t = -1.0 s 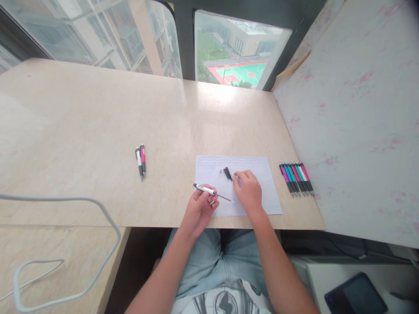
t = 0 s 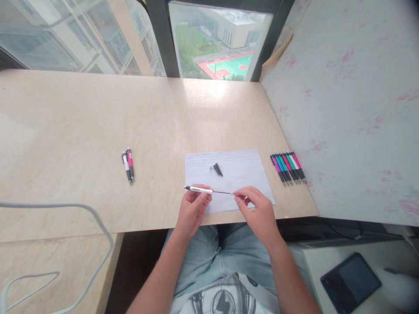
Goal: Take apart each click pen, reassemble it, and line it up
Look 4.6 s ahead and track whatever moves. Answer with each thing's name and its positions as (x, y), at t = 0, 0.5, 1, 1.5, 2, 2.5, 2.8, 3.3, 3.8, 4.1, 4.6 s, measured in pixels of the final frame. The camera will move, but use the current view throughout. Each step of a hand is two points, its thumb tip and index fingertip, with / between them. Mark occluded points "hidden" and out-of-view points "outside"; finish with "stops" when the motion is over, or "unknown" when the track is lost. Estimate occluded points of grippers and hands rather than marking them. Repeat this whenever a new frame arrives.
small pen spring: (234, 194) (233, 196) (231, 197) (225, 195) (225, 195) (225, 194) (226, 194) hidden hidden hidden hidden
black pen barrel tube: (219, 169) (219, 169) (219, 169) (219, 169) (219, 169) (232, 176) (240, 194) (225, 197) (222, 195) stops
right hand: (239, 198)/(233, 197) (240, 198)/(234, 198) (239, 200)/(234, 200) (231, 198)/(225, 198) (227, 182)/(226, 176) (238, 182)/(237, 182) (250, 196)/(246, 194) (235, 200)/(230, 199) (230, 199)/(227, 198) (230, 198)/(228, 199) (227, 198)/(226, 205)

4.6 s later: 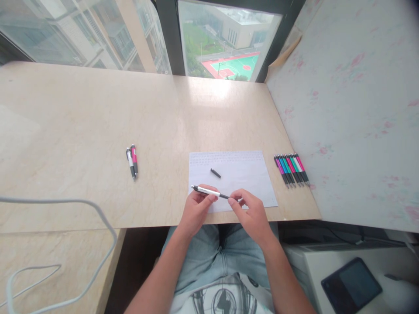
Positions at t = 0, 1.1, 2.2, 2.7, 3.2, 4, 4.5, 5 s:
black pen barrel tube: (225, 196) (225, 198) (223, 197) (217, 193) (217, 192) (223, 192) hidden hidden
black rubber pen grip: (216, 173) (216, 173) (216, 173) (216, 173) (228, 183) (243, 196) (226, 196) (219, 193)
left hand: (216, 195)/(216, 193) (216, 196)/(216, 194) (215, 196)/(215, 194) (207, 191)/(207, 188) (208, 191)/(208, 189) (210, 191)/(210, 188) (216, 195)/(215, 192) (208, 191)/(208, 187)
right hand: (231, 198)/(230, 204) (232, 197)/(231, 208) (231, 199)/(230, 205) (227, 180)/(225, 180) (233, 188)/(231, 187) (249, 200)/(246, 197) (232, 200)/(229, 199) (223, 183)/(219, 177)

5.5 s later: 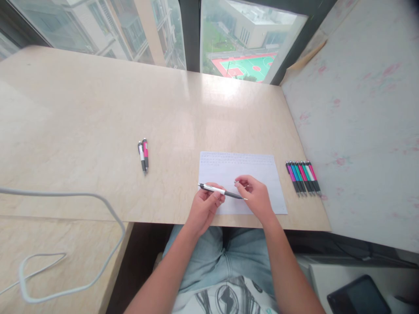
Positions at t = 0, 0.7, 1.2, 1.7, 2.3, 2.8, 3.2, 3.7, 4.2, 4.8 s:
white click pen: (219, 190) (222, 191) (225, 193) (225, 193) (226, 194) (226, 196) (248, 202) (272, 197) stops
black rubber pen grip: (232, 194) (238, 196) (240, 198) (241, 198) (242, 202) hidden hidden hidden hidden hidden
silver pen tip: (236, 183) (250, 201) (250, 200) (250, 201) (249, 205) hidden hidden hidden hidden hidden
left hand: (221, 192)/(220, 189) (224, 193)/(224, 190) (226, 196)/(225, 192) (227, 196)/(226, 193) (229, 197)/(228, 194) (232, 203)/(230, 198) (239, 206)/(239, 207) (225, 193)/(230, 198) stops
right hand: (237, 184)/(235, 183) (252, 203)/(249, 200) (251, 201)/(247, 204) (252, 200)/(248, 207) (250, 200)/(246, 212) (241, 204)/(234, 204) (255, 197)/(253, 192) (280, 190)/(287, 180) (282, 190)/(289, 179) (279, 189)/(285, 179)

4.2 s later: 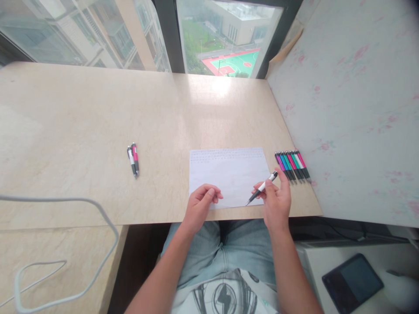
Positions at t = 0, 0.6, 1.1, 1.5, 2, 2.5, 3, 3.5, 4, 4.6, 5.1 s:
white click pen: (262, 188) (259, 187) (253, 181) (241, 168) (227, 160) (224, 161) (225, 160) (236, 157) (249, 166) (259, 180) (244, 173)
right hand: (267, 180)/(275, 170) (265, 180)/(272, 170) (249, 180)/(261, 163) (237, 156)/(225, 163) (215, 155)/(216, 164) (214, 157)/(216, 166) (216, 156)/(218, 167) (232, 148)/(225, 158) (244, 162)/(256, 151) (253, 173)/(262, 161) (244, 179)/(247, 167)

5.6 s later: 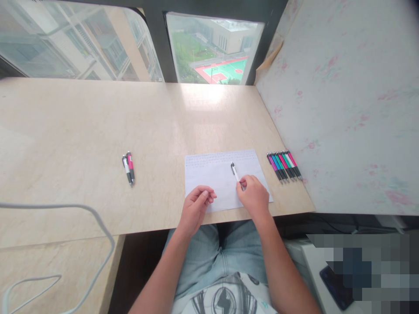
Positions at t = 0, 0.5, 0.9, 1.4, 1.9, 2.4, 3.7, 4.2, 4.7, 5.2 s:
white click pen: (236, 175) (270, 165) stops
pink click pen: (131, 166) (131, 166) (131, 166) (131, 166) (131, 166) (130, 166) (181, 166) (189, 183) (206, 194) (211, 196)
white click pen: (126, 169) (126, 169) (126, 169) (126, 169) (126, 169) (124, 164) (164, 163) (165, 172) stops
left hand: (209, 192)/(211, 192) (209, 192)/(211, 191) (209, 192)/(211, 191) (209, 192)/(211, 191) (198, 193)/(202, 192) (137, 172)/(131, 167) (177, 173)/(176, 174) (197, 186)/(195, 185) (214, 197)/(214, 195) (212, 197)/(214, 196)
right hand: (240, 184)/(241, 185) (275, 173)/(275, 174) (274, 173)/(274, 174) (275, 173)/(275, 173) (236, 186)/(235, 185) (235, 188)/(231, 187) (234, 188)/(230, 188) (233, 187)/(230, 185) (226, 191)/(225, 206) (232, 187)/(234, 206)

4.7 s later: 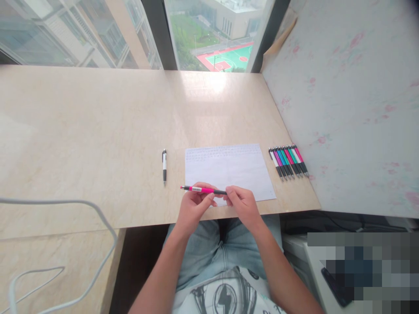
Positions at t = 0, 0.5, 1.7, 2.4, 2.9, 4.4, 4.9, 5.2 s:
pink click pen: (206, 190) (212, 193) (209, 187) (205, 189) (200, 188) (194, 184) stops
silver pen tip: hidden hidden hidden hidden (221, 189) (229, 180) (213, 164) (212, 163)
left hand: (215, 194)/(215, 191) (213, 193)/(215, 192) (209, 187)/(211, 186) (211, 190)/(215, 187) (208, 189)/(212, 188) (201, 183)/(205, 181) stops
right hand: (228, 187)/(226, 203) (234, 183)/(235, 203) (233, 185)/(231, 194) (230, 185)/(231, 201) (222, 190)/(221, 194) (230, 181)/(228, 180) (217, 167)/(214, 167) (216, 169)/(212, 164)

